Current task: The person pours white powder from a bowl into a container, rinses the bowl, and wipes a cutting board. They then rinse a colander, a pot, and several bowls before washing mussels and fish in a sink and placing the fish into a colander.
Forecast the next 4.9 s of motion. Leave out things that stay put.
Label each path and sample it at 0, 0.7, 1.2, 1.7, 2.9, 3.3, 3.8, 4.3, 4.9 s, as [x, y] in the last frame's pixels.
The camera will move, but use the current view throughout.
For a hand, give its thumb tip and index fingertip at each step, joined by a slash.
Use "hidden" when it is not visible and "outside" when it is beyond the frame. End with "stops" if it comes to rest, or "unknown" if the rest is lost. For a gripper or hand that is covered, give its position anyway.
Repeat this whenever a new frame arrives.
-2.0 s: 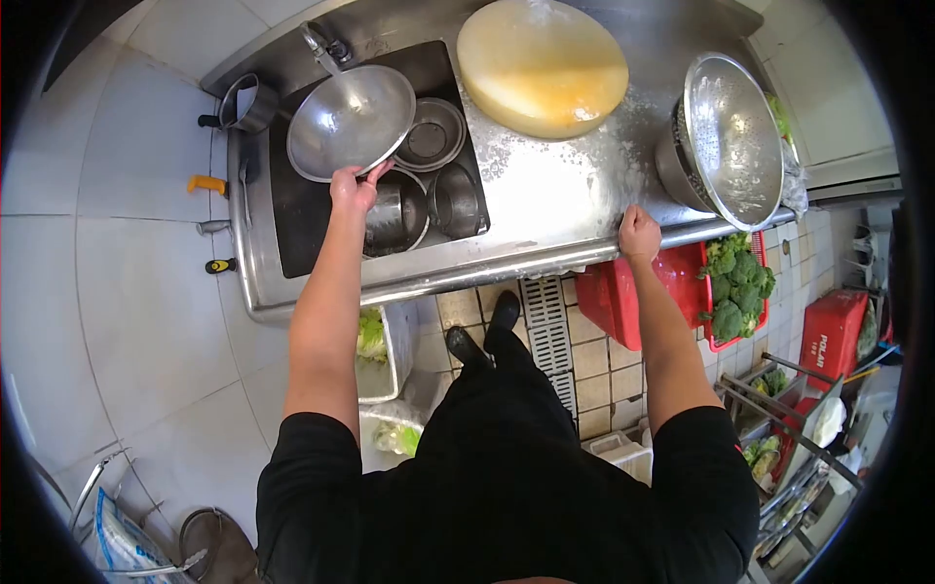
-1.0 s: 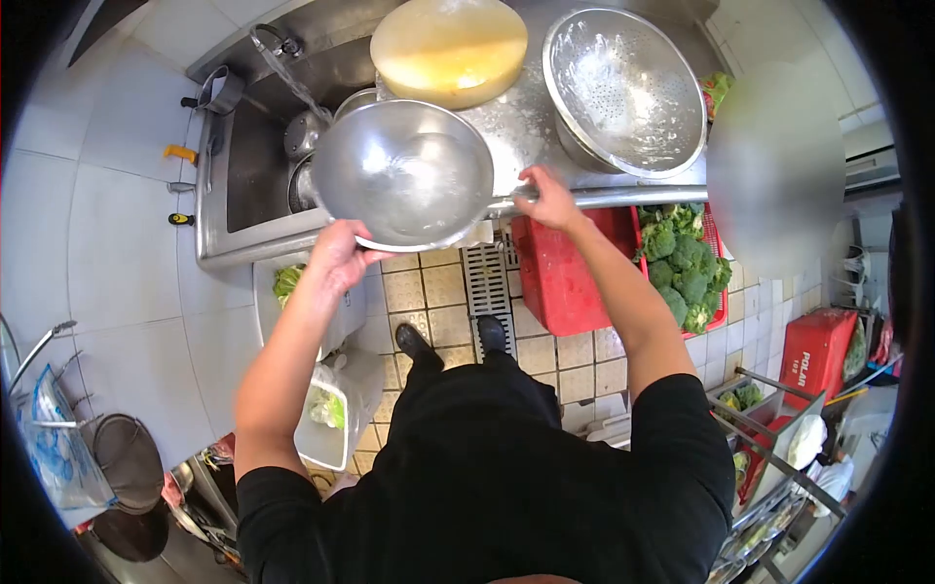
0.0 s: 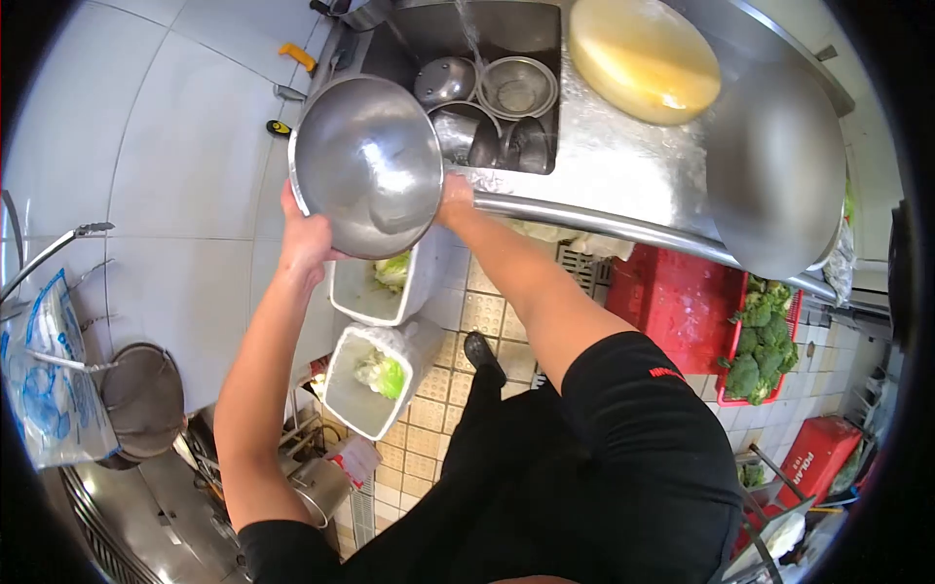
steel mixing bowl: [367, 166] [386, 109] [576, 16] [450, 88] [470, 67] [483, 49] [481, 47] [610, 5] outside
left hand: [331, 222]/[307, 181] [336, 166]/[327, 130] [506, 41]/outside [433, 121]/[414, 116] [439, 65]/[434, 57] [451, 72]/[452, 70] [435, 62]/[440, 57] outside outside
right hand: [426, 201]/[433, 192] [614, 199]/[639, 179] [589, 125]/[628, 117] [791, 228]/[775, 231] [661, 187]/[651, 189] [654, 175]/[638, 181] [637, 171]/[640, 178] [632, 88]/[654, 72] [625, 17]/[634, 3]

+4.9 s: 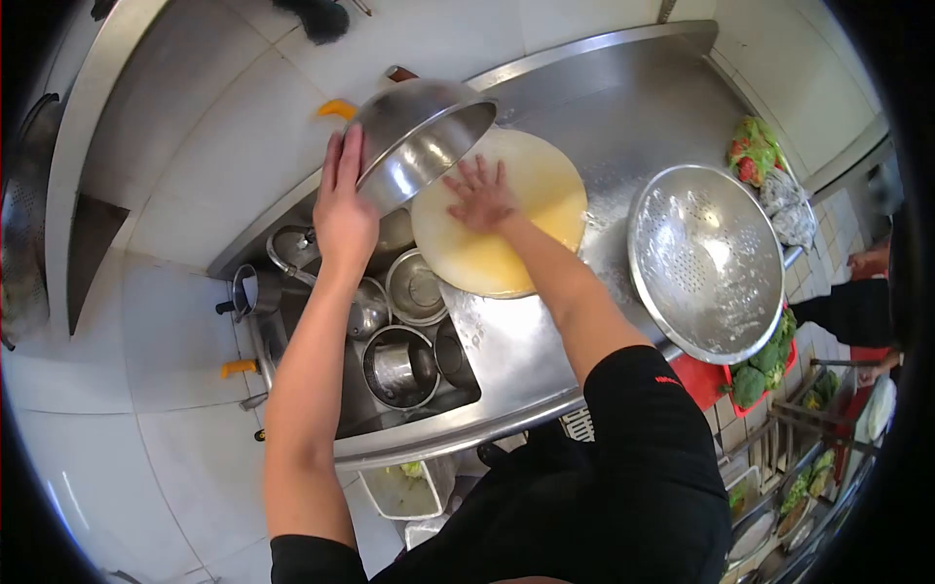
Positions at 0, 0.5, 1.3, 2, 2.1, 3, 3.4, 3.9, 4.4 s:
steel mixing bowl: [419, 142] [352, 349] [364, 311] [371, 284] [381, 253] [362, 353] [413, 276] [483, 188] [483, 188]
round yellow cutting board: [500, 213] [498, 208] [506, 215] [511, 216] [517, 216] [507, 217] [521, 221] [514, 243] [514, 243]
left hand: [352, 197]/[355, 132] [332, 399]/[313, 379] [354, 356]/[336, 346] [335, 344]/[310, 307] [339, 309]/[308, 265] [344, 410]/[325, 389] [389, 358]/[369, 330] [392, 330]/[411, 323] [456, 314]/[426, 271]
right hand: [457, 205]/[457, 173] [436, 193]/[438, 163] [416, 242]/[413, 209] [464, 245]/[479, 211] [462, 261]/[479, 227] [427, 240]/[427, 210] [570, 227]/[585, 208] [733, 355]/[723, 348] [774, 365]/[782, 360]

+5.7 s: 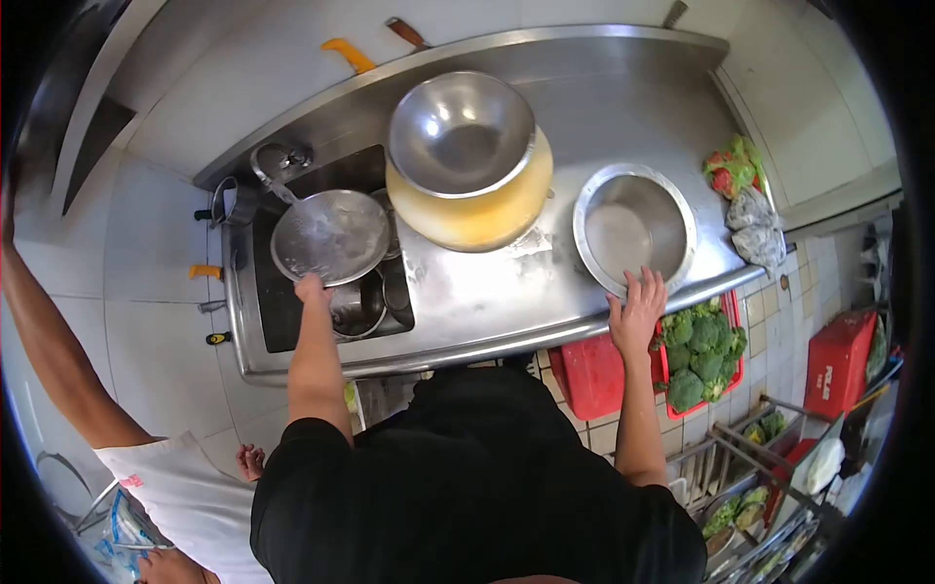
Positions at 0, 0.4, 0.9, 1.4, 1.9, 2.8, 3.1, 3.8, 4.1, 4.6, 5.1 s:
large steel colander: [330, 237] [338, 255] [335, 250] [326, 258] [323, 260] [313, 262] [310, 260] [303, 268] [300, 271] [303, 271] [333, 251]
left hand: [313, 274]/[307, 270] [298, 274]/[290, 266] [297, 270]/[285, 257] [290, 281]/[273, 266] [288, 289]/[272, 277] [280, 302]/[271, 295] [277, 303]/[268, 296] [271, 316]/[265, 310] [271, 317]/[264, 311] [272, 315]/[267, 311] [300, 294]/[300, 288]
right hand: [614, 297]/[632, 272] [647, 299]/[696, 268] [694, 315]/[728, 300] [703, 321]/[731, 307] [710, 317]/[722, 309] [710, 305]/[704, 313] [712, 303]/[706, 308] [710, 295]/[703, 300] [710, 293]/[702, 296] [710, 295]/[703, 299] [479, 300]/[480, 296]

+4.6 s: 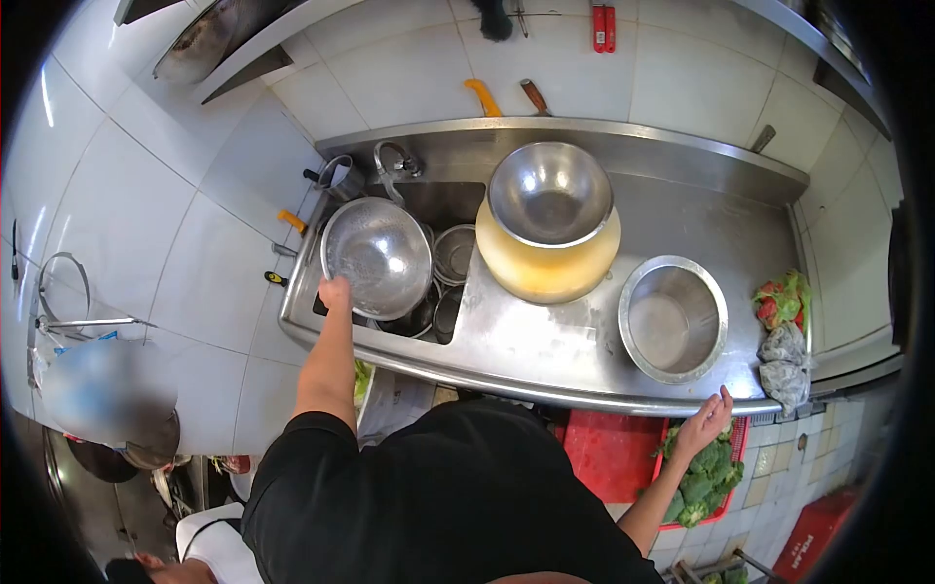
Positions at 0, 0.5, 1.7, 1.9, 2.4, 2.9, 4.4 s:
large steel colander: [377, 258] [406, 254] [434, 260] [407, 262] [393, 265] [420, 249] [457, 251]
left hand: [335, 279]/[332, 275] [366, 275]/[368, 271] [418, 271]/[429, 255] [433, 243]/[427, 226] [421, 240]/[415, 224] [362, 242]/[368, 233] [394, 276]/[398, 263]
right hand: [715, 398]/[708, 402] [514, 321]/[516, 320] [423, 255]/[428, 241] [406, 261]/[408, 248] [402, 264]/[405, 253] [431, 271]/[442, 265] [544, 233]/[545, 232]

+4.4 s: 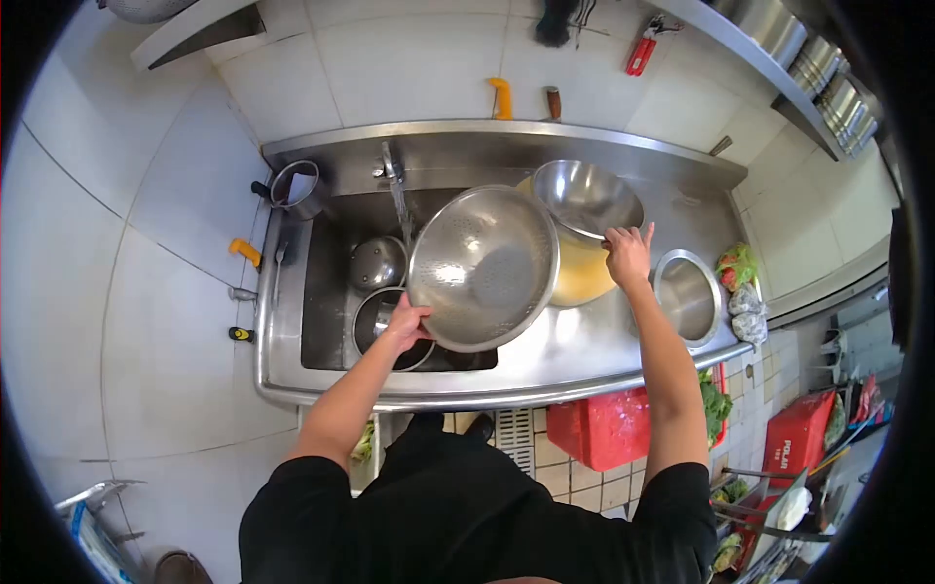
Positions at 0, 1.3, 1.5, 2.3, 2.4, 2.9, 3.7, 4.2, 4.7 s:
large steel colander: [482, 267] [576, 222] [576, 222] [576, 222] [576, 222] [576, 222] [576, 222] [567, 258] [291, 292]
smaller steel colander: [392, 328] [386, 320] [372, 290] [433, 255] [425, 246] [447, 200] [607, 215] [584, 243] [261, 281]
left hand: [432, 308]/[425, 291] [362, 318]/[363, 316] [355, 305]/[357, 303] [417, 226]/[423, 216] [411, 224]/[416, 213] [405, 186]/[416, 168] [581, 260]/[577, 228] [558, 255]/[522, 259] [201, 315]/[186, 352]
right hand: [612, 246]/[612, 245] [566, 282]/[578, 262] [574, 284]/[585, 262] [606, 385]/[616, 370] [614, 396]/[623, 382] [640, 400]/[646, 386] [600, 407]/[608, 389] [628, 399]/[632, 382] outside

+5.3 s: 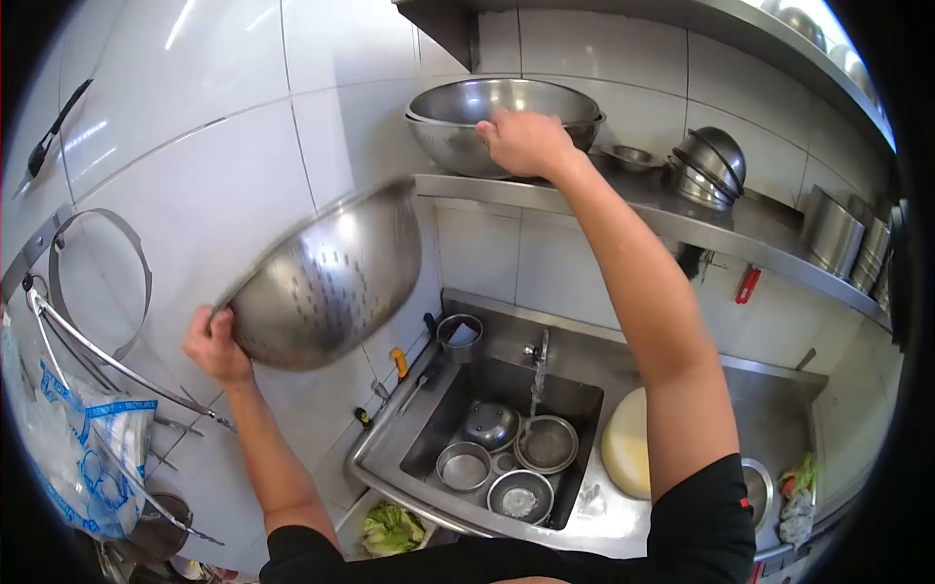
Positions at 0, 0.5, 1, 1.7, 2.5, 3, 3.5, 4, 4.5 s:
large steel colander: [324, 282] [480, 76] [523, 118] [536, 126] hidden hidden hidden hidden hidden
wide-rimmed steel pot: [757, 492] [757, 492] [737, 504] [692, 502] [519, 432] [540, 433] [530, 428] [526, 429] [527, 437]
smaller steel colander: [314, 255] [484, 48] hidden hidden hidden hidden hidden hidden hidden
left hand: [223, 304]/[223, 321] [448, 56]/[387, 68] [502, 76]/[521, 74] [506, 438]/[508, 451] [543, 393]/[538, 390] [557, 384]/[542, 397] [552, 389]/[535, 400] [548, 385]/[531, 397] [557, 394]/[538, 402]
right hand: [486, 128]/[503, 130] [516, 437]/[516, 403] [711, 538]/[728, 524] [697, 549]/[699, 539] [544, 396]/[552, 414] [580, 404]/[575, 420] [562, 398]/[556, 415] [567, 405]/[555, 427] [563, 405]/[554, 423]

